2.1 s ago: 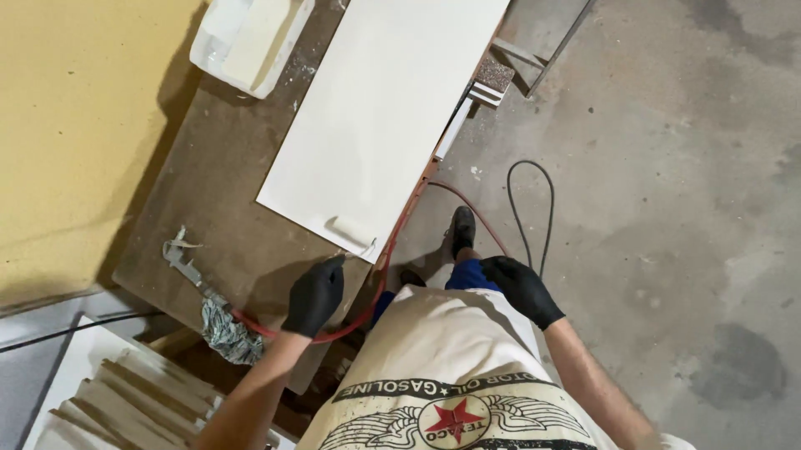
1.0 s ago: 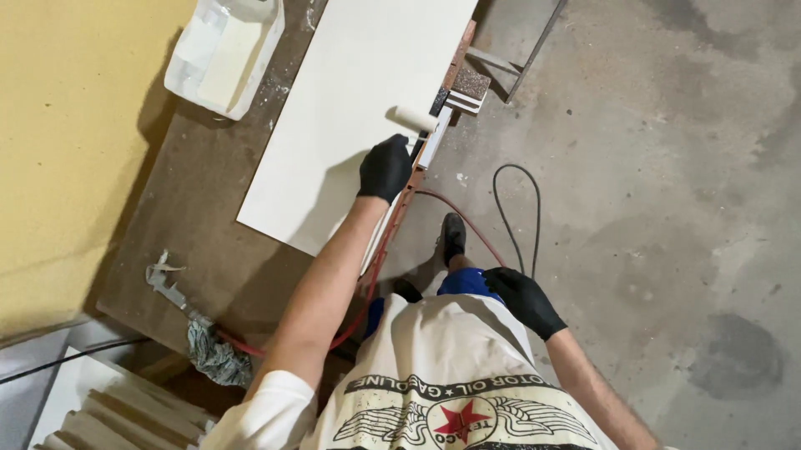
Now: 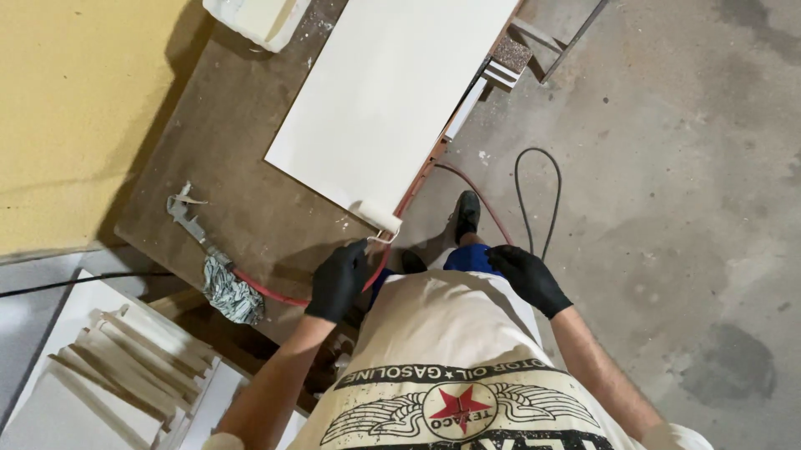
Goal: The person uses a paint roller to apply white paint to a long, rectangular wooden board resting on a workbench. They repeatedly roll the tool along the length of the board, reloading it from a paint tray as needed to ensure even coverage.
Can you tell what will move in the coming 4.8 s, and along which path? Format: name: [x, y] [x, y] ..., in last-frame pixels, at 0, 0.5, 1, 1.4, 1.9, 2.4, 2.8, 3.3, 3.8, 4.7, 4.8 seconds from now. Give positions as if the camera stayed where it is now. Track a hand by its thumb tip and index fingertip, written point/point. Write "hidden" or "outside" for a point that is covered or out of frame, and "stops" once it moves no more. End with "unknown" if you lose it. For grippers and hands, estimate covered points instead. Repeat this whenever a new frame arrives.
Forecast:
small white paint roller: [379, 220] [379, 226] [388, 214] [386, 221] [399, 213] [379, 219] [363, 209] [362, 206] [324, 182] [286, 156] [295, 163]
left hand: [361, 256]/[367, 241] [360, 263]/[365, 247] [372, 249]/[377, 234] [374, 255]/[375, 242] [387, 260]/[371, 227] [255, 223]/[269, 212] [246, 184]/[268, 187] [246, 188]/[267, 191] [254, 190]/[274, 191] [262, 187]/[281, 190] [261, 188]/[281, 191]
right hand: [493, 266]/[489, 252] [492, 265]/[488, 251] [498, 262]/[491, 250] [470, 264]/[462, 255] [395, 280]/[392, 272] [414, 247]/[402, 233] [398, 240]/[388, 221] [399, 235]/[390, 217] [357, 212]/[353, 193] [318, 174]/[310, 160] [332, 187]/[323, 171]

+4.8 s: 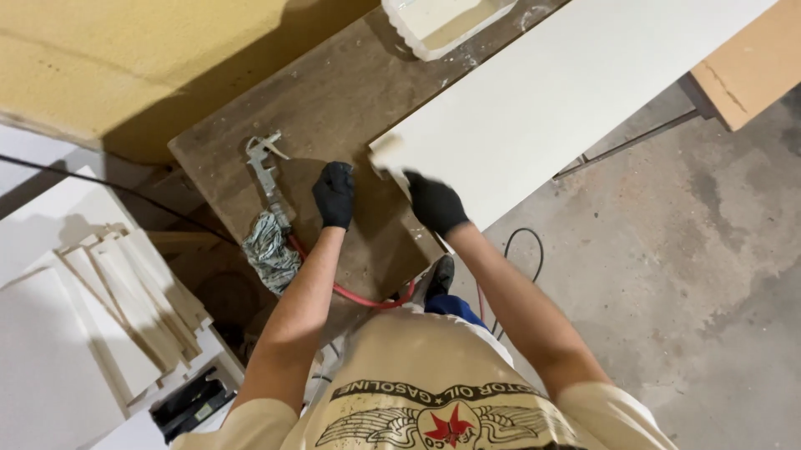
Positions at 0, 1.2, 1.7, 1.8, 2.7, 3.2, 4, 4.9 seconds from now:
small white paint roller: [388, 155] [400, 176] [458, 248] [450, 240] [430, 128] [446, 105] [460, 103] [465, 198]
left hand: [334, 162]/[351, 173] [334, 163]/[350, 174] [332, 161]/[349, 172] [335, 161]/[350, 174] [340, 158]/[354, 170] [333, 160]/[347, 169] [330, 167]/[346, 176] [457, 241]/[449, 249]
right hand: [414, 191]/[408, 173] [424, 216]/[420, 194] [477, 286]/[474, 270] [471, 277]/[467, 261] [455, 129]/[454, 121] [471, 93]/[470, 87] [482, 88]/[482, 80] [456, 254]/[456, 238]

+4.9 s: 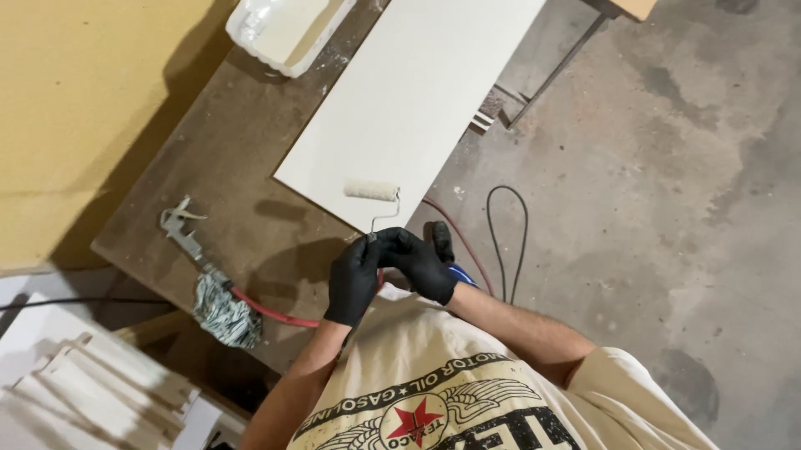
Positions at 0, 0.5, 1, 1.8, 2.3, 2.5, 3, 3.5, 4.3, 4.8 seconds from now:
small white paint roller: [374, 195] [357, 208] [370, 229] [479, 57] outside outside outside [453, 86] [365, 172] [469, 2]
left hand: [379, 239]/[379, 248] [340, 247]/[333, 241] [354, 263]/[362, 249] [464, 74]/[470, 69] outside outside outside [440, 106]/[441, 101] [348, 203]/[355, 189] [454, 24]/[460, 18]
right hand: [387, 250]/[383, 235] [493, 271]/[486, 267] [519, 311]/[511, 311] [548, 305]/[539, 303] unknown

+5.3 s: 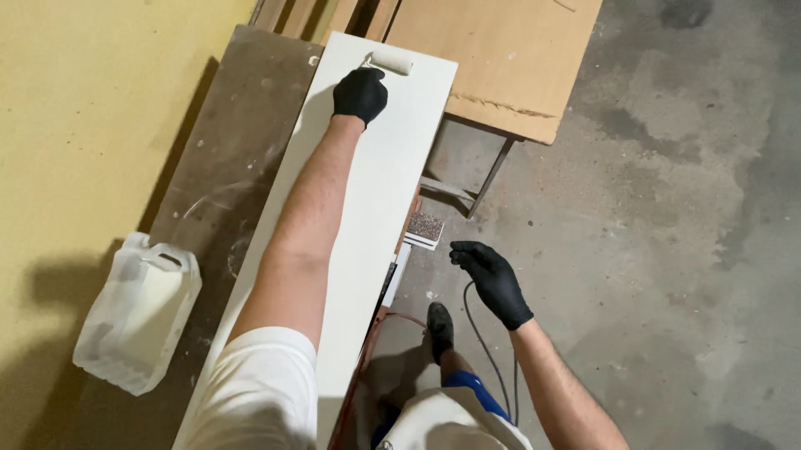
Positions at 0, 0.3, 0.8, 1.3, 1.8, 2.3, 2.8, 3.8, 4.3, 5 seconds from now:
small white paint roller: [388, 61] [386, 54] [320, 187] [233, 394] outside [244, 291] [298, 114] [276, 183] [202, 392] outside
left hand: [377, 85]/[385, 77] [370, 72]/[379, 65] [306, 212]/[316, 199] [220, 428]/[230, 408] outside [231, 318]/[241, 302] [289, 136]/[295, 138] [262, 215]/[271, 209] [185, 426]/[192, 409] outside
right hand: [465, 258]/[453, 247] [466, 261]/[455, 249] [427, 315]/[421, 303] outside/[357, 441] outside [381, 414]/[378, 400] [456, 325]/[444, 317] [447, 351]/[432, 342] outside outside

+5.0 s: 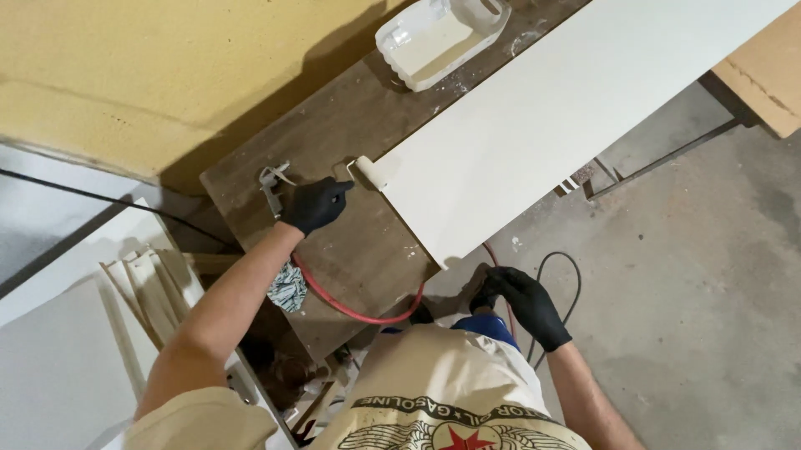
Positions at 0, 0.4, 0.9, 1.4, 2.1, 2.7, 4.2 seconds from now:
small white paint roller: [368, 174] [401, 147] [403, 147] [386, 161] [362, 187] [382, 167] [374, 162]
left hand: [345, 192]/[359, 181] [377, 166]/[388, 157] [379, 166]/[390, 158] [363, 185]/[376, 174] [333, 211]/[347, 200] [353, 188]/[366, 178] [380, 207]/[370, 182]

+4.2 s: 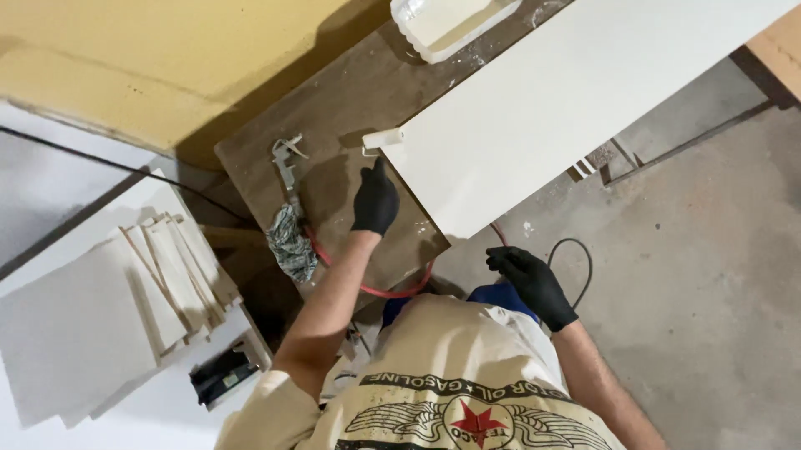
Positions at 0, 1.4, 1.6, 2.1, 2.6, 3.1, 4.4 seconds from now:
small white paint roller: [382, 141] [391, 201] [383, 160] [434, 115] [545, 28] outside outside
left hand: [388, 186]/[377, 161] [385, 244]/[385, 223] [359, 185]/[364, 177] [409, 127]/[408, 130] [524, 35]/[521, 45] outside [565, 4]/[568, 8]
right hand: [490, 262]/[489, 250] [551, 271]/[541, 263] [535, 271]/[528, 262] [524, 262]/[522, 256] [595, 226]/[588, 217] [677, 191]/[665, 184] [653, 210]/[636, 204]

